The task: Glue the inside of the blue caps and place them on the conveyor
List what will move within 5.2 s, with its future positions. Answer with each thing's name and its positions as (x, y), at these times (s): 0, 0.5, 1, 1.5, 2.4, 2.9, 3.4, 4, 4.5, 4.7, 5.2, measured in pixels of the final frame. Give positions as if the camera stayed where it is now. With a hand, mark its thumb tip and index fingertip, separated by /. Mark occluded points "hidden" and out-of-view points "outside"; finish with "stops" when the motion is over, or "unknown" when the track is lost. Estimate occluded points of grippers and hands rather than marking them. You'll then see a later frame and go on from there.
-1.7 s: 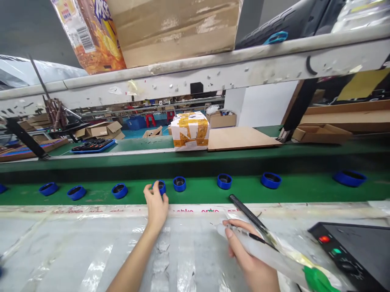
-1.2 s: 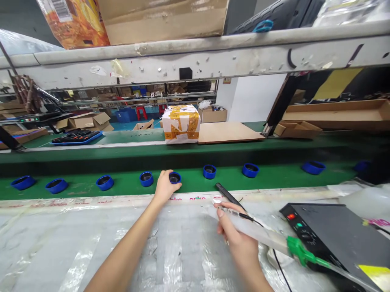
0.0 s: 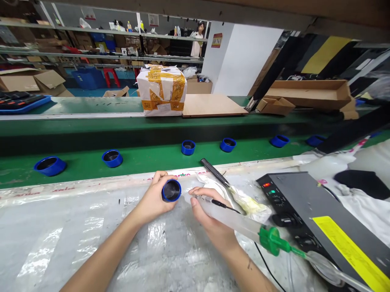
glue syringe with green adapter: (230, 218) (229, 216) (225, 217) (222, 218) (219, 219) (220, 217) (223, 212) (228, 213) (229, 213) (228, 214) (237, 227)
right hand: (192, 197)/(191, 193) (190, 200)/(189, 198) (187, 202)/(186, 200) (181, 203)/(181, 200) (179, 202)/(180, 196) (182, 198)/(184, 191) (187, 193)/(188, 186) (192, 192)/(192, 186) (194, 193)/(194, 189) (193, 195)/(193, 191) (200, 196)/(201, 189)

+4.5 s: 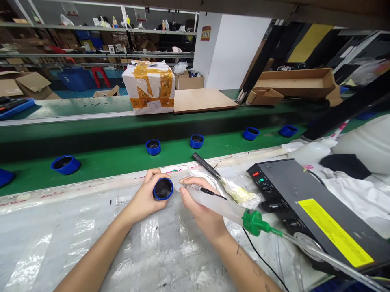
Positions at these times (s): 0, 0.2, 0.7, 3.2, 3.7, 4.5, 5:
blue cap: (163, 189) (163, 189) (160, 185) (73, 165) stops
blue cap: (153, 147) (153, 147) (153, 147) (149, 194) (152, 192) stops
glue syringe with green adapter: (216, 204) (216, 204) (223, 216) hidden (218, 222) (214, 220) (214, 222)
left hand: (166, 196)/(171, 180) (166, 197)/(171, 180) (162, 194)/(166, 176) (168, 206)/(167, 174) (164, 197)/(169, 179) stops

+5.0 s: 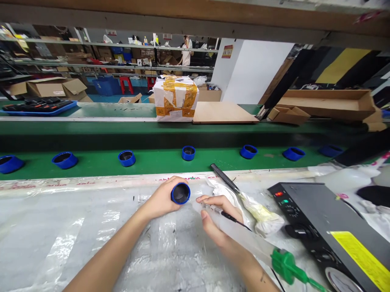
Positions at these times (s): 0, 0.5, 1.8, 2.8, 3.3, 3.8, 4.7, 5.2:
blue cap: (180, 193) (181, 193) (183, 197) (189, 196) stops
glue syringe with green adapter: (238, 233) (235, 237) (231, 240) (230, 240) (235, 235) (238, 234) (246, 236) (243, 233)
right hand: (203, 211)/(203, 205) (200, 215)/(199, 209) (192, 218)/(193, 211) (193, 213)/(196, 204) (198, 207)/(201, 199) (202, 206)/(206, 198) (206, 206)/(207, 199) (205, 208)/(204, 202)

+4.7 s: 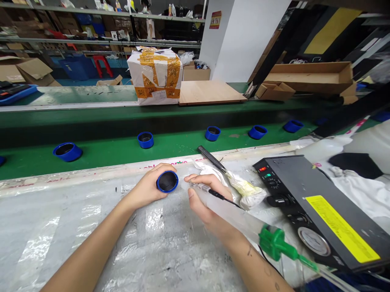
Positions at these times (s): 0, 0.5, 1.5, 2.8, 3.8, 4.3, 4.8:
blue cap: (167, 182) (166, 179) (105, 146) (70, 151) stops
blue cap: (146, 140) (146, 140) (146, 140) (164, 179) stops
glue syringe with green adapter: (229, 214) (226, 212) (222, 197) (221, 200) (219, 204) (215, 210) (213, 214)
left hand: (168, 188)/(176, 175) (167, 189)/(176, 173) (118, 152)/(110, 140) (171, 186)/(174, 171) (169, 187)/(173, 172) (168, 189)/(174, 172) (171, 190)/(175, 173)
right hand: (189, 189)/(190, 183) (189, 191)/(187, 186) (198, 181)/(196, 175) (191, 184)/(192, 180) (187, 193)/(186, 188) (182, 199)/(180, 192) (179, 201)/(177, 194)

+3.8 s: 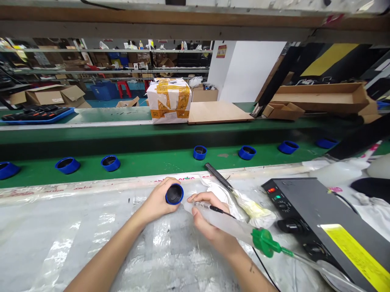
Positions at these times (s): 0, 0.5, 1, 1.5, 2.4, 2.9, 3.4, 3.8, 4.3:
glue syringe with green adapter: (224, 221) (219, 227) (216, 230) (213, 231) (214, 232) (216, 230) (219, 228) (222, 226) (226, 227)
right hand: (194, 208)/(192, 202) (188, 214)/(187, 206) (185, 214)/(184, 207) (181, 215)/(181, 205) (183, 210)/(185, 200) (186, 208)/(189, 197) (189, 204)/(192, 195) (193, 203)/(195, 194) (193, 203)/(196, 194)

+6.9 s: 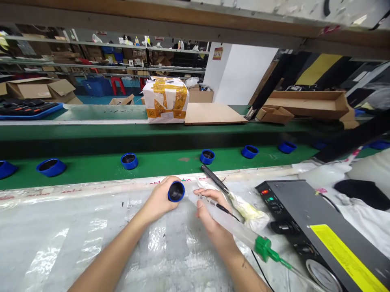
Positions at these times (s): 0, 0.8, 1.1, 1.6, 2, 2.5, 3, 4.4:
glue syringe with green adapter: (227, 221) (227, 225) (226, 226) (223, 228) (219, 228) (218, 230) (216, 231) (221, 225)
left hand: (175, 200)/(182, 185) (175, 200)/(181, 185) (175, 200)/(182, 185) (174, 201)/(182, 186) (175, 201)/(183, 185) (180, 200)/(184, 187) stops
right hand: (199, 200)/(200, 195) (197, 205)/(197, 199) (196, 207)/(195, 201) (193, 211)/(192, 205) (189, 212)/(189, 206) (187, 213)/(187, 207) (185, 212)/(187, 206) (191, 202)/(193, 195)

